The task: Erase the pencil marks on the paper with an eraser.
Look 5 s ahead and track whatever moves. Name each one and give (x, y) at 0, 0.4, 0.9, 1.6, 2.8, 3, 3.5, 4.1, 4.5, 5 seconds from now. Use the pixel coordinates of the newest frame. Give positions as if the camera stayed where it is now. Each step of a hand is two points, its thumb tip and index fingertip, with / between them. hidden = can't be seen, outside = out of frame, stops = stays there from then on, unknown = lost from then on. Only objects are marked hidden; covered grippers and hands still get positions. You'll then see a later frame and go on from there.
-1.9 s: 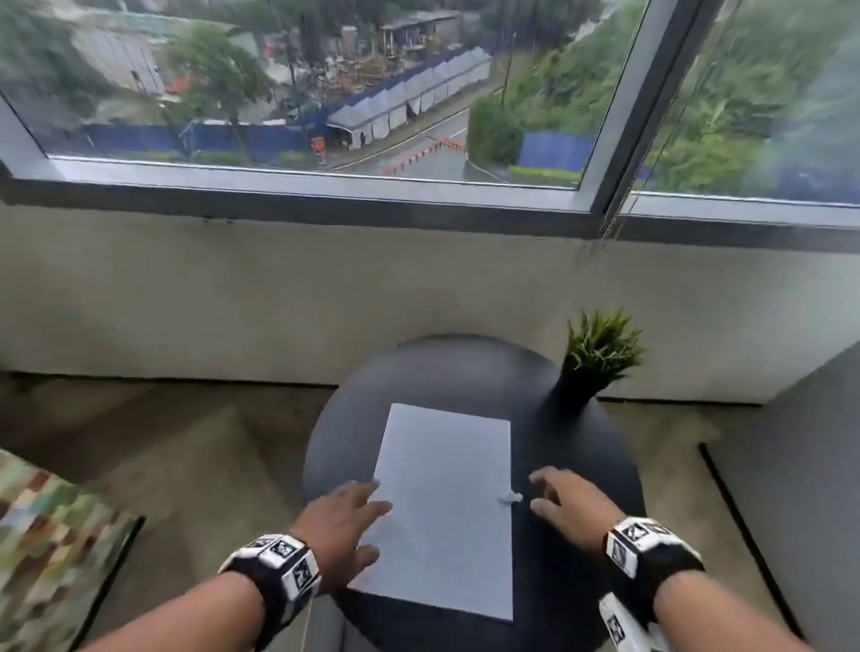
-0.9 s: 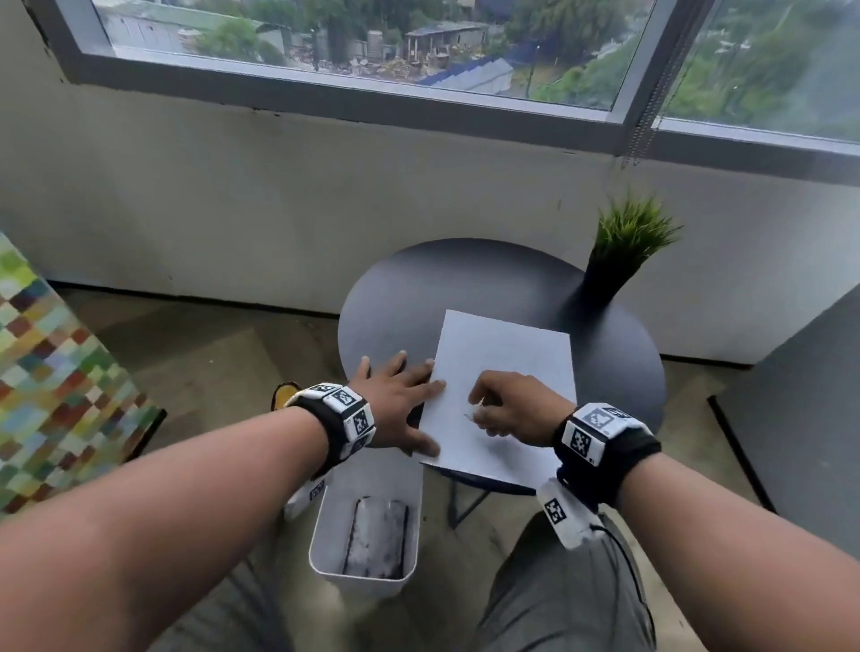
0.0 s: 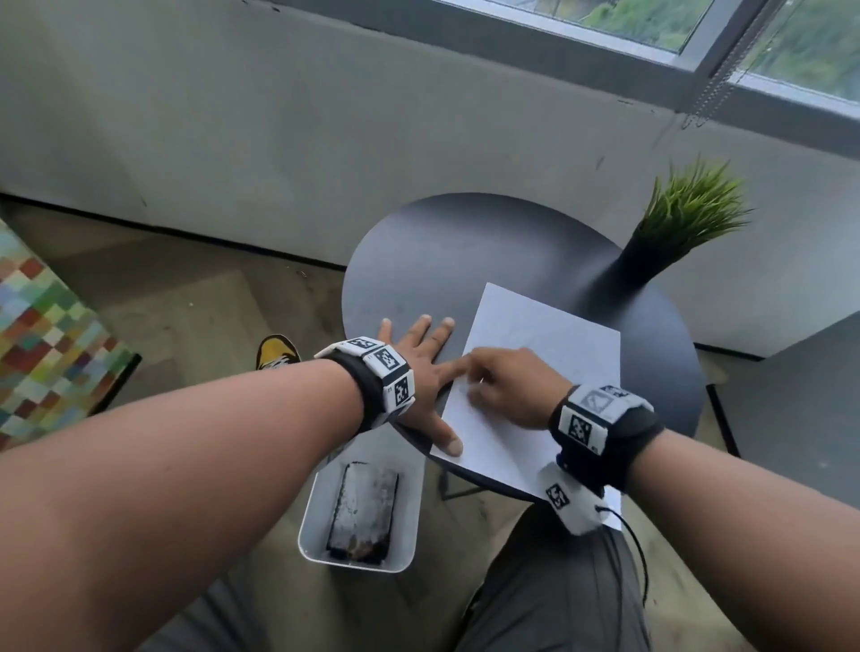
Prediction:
white sheet of paper with pencil marks: (535, 397) (534, 397) (536, 398) (535, 410) (534, 415) (532, 413) (531, 413) (525, 402) stops
small white eraser: (487, 369) (484, 365) (490, 369) (498, 374) (510, 384) (512, 385) hidden hidden hidden hidden
left hand: (462, 451)/(476, 350) (461, 453)/(477, 349) (455, 456)/(477, 349) (473, 451)/(482, 349) (465, 461)/(480, 348) (467, 460)/(480, 347) (465, 461)/(480, 348) (463, 462)/(487, 363) (457, 466)/(489, 363) (459, 467)/(503, 370)
right hand: (473, 387)/(473, 381) (489, 364)/(494, 363) (466, 426)/(465, 423) (499, 375)/(507, 372) (484, 433)/(485, 425) (514, 387)/(524, 384) (468, 430)/(469, 422) (495, 421)/(496, 412) (485, 431)/(482, 419) (520, 409)/(523, 402)

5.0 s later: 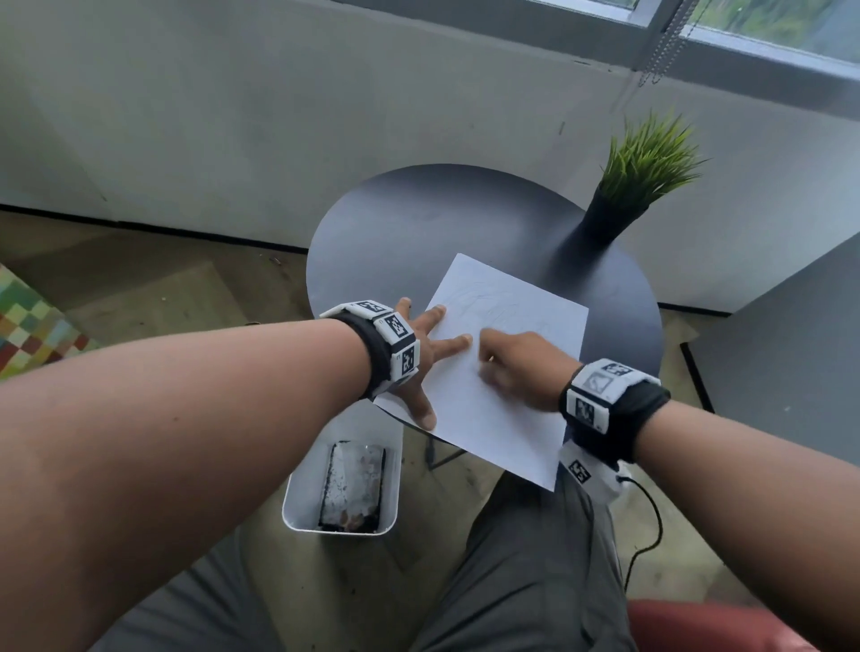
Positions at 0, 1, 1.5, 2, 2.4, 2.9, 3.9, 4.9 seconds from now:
left hand: (430, 428)/(469, 333) (433, 434)/(483, 337) (438, 433)/(494, 338) (482, 429)/(489, 335) (465, 436)/(493, 335) (476, 443)/(493, 332) (477, 445)/(494, 333) (474, 441)/(499, 342)
right hand: (485, 368)/(488, 362) (467, 400)/(468, 393) (512, 358)/(523, 358) (500, 370)/(507, 367) (495, 383)/(484, 380) (494, 406)/(482, 401) (469, 388)/(472, 384) (508, 413)/(515, 409)

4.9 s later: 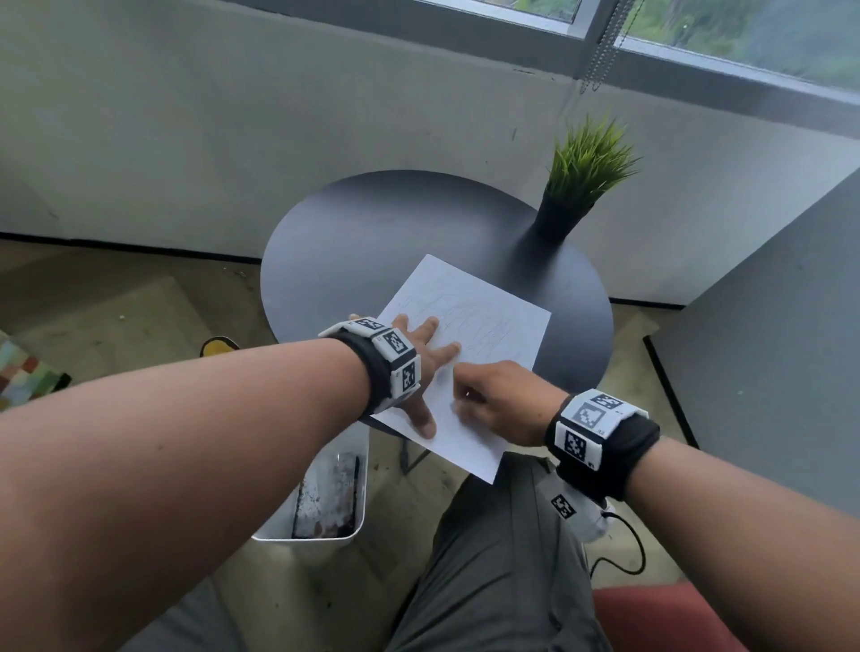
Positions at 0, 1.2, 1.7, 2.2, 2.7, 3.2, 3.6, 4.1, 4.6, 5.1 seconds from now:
white sheet of paper with pencil marks: (456, 363) (451, 361) (454, 355) (451, 354) (448, 356) (463, 388) (466, 386) (463, 389) stops
small white eraser: hidden hidden hidden hidden (486, 376) (506, 378) hidden hidden hidden hidden
left hand: (432, 434)/(456, 337) (421, 435)/(472, 349) (448, 450)/(478, 350) (444, 449)/(479, 343) (445, 451)/(470, 350) (380, 394)/(401, 311) (382, 413)/(408, 316) stops
right hand: (464, 404)/(470, 400) (496, 375)/(504, 372) (485, 393)/(492, 388) (464, 423)/(466, 419) (487, 378)/(486, 373) (506, 383)/(508, 377) (414, 328)/(422, 325) (390, 366)/(383, 362) (416, 333)/(421, 329) (397, 371)/(395, 368)

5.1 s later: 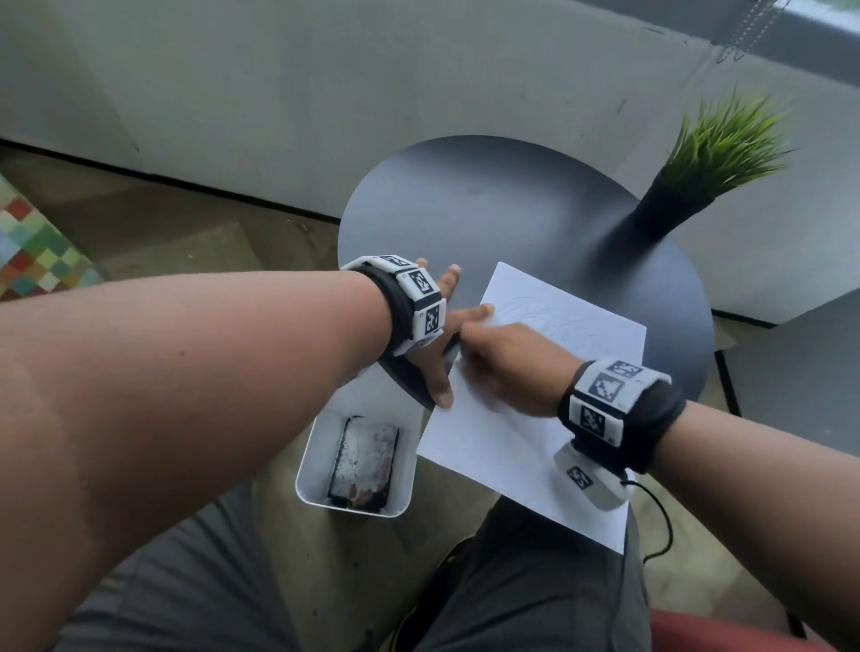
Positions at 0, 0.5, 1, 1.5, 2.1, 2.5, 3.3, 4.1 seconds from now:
white sheet of paper with pencil marks: (540, 397) (541, 397) (541, 397) (542, 397) (541, 398) (528, 402) (542, 426) (540, 425)
left hand: (453, 408)/(493, 302) (452, 407)/(496, 303) (450, 409)/(495, 300) (449, 409)/(496, 300) (448, 409)/(495, 300) (472, 390)/(494, 299) (476, 398)/(504, 295) (468, 394)/(499, 299)
right hand: (473, 362)/(471, 358) (492, 351)/(491, 344) (499, 348)/(506, 344) (476, 396)/(476, 392) (489, 373)/(493, 368) (516, 341)/(523, 338) (515, 321)/(516, 320) (517, 312)/(522, 313)

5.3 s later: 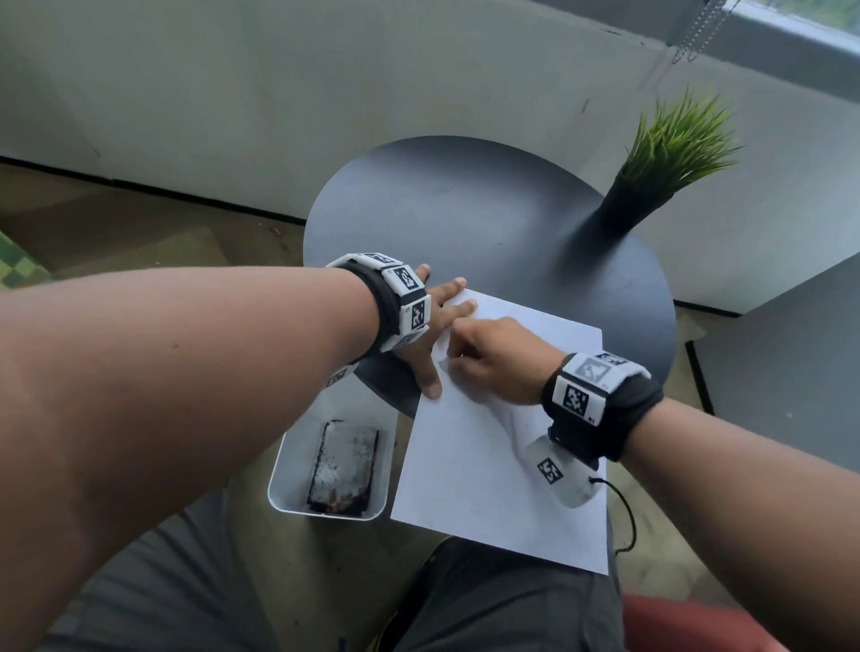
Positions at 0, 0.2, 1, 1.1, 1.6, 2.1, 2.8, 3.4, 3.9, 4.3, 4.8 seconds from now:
small white eraser: hidden (497, 315) hidden hidden hidden (499, 325) (515, 316) hidden hidden hidden (499, 344)
left hand: (432, 398)/(469, 298) (434, 397)/(473, 301) (434, 397)/(478, 306) (433, 398)/(476, 306) (435, 398)/(481, 307) (433, 397)/(478, 306) (442, 401)/(475, 314) (435, 412)/(474, 312) (438, 416)/(484, 318) (441, 417)/(488, 318) (441, 409)/(487, 314)
right hand: (458, 363)/(460, 362) (500, 313)/(506, 313) (504, 318)/(508, 318) (464, 357)/(463, 354) (473, 362)/(472, 358) (503, 324)/(510, 321) (521, 314)/(531, 312) (452, 384)/(454, 380) (481, 381)/(479, 373) (489, 373)/(493, 371) (499, 344)/(507, 340)

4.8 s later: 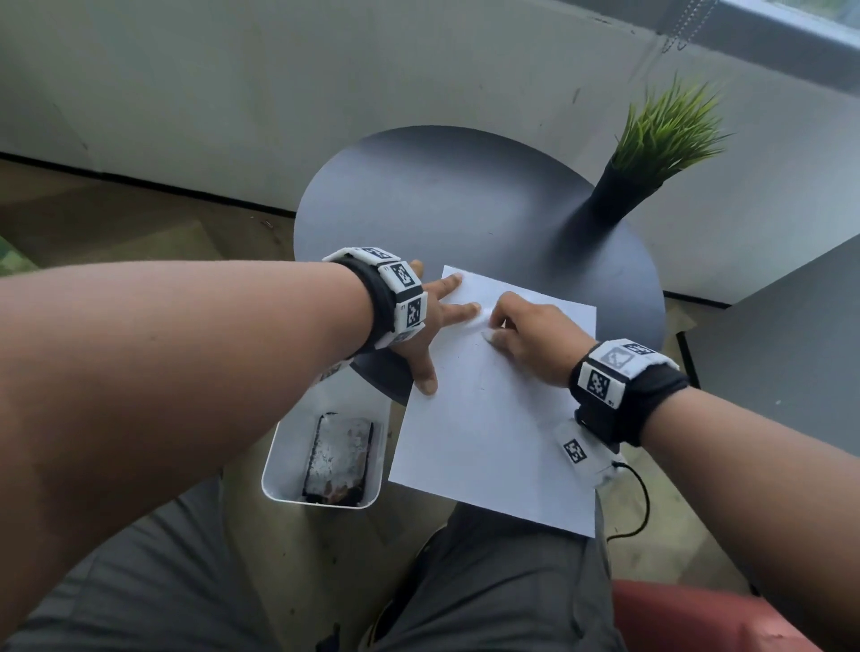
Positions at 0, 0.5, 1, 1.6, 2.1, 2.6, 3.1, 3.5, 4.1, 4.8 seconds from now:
white sheet of paper with pencil marks: (504, 393) (502, 385) (501, 382) (501, 381) (508, 356) (509, 361) (507, 364) (503, 371) (495, 396) (491, 394)
small white eraser: (489, 332) (485, 338) (482, 344) hidden hidden hidden (503, 351) (511, 338) (501, 334) (489, 329)
left hand: (432, 396)/(478, 302) (432, 414)/(471, 311) (430, 407)/(473, 308) (430, 409)/(474, 305) (441, 409)/(469, 319) (435, 411)/(477, 316) (434, 412)/(477, 315) (426, 413)/(473, 320) (447, 410)/(474, 308) (453, 407)/(471, 303)
right hand: (490, 332)/(497, 328) (459, 388)/(453, 385) (488, 343)/(489, 339) (457, 404)/(448, 400) (469, 364)/(473, 360) (465, 397)/(464, 395) (506, 348)/(512, 345) (511, 336)/(519, 332) (488, 340)/(506, 337) (488, 327)/(490, 320)

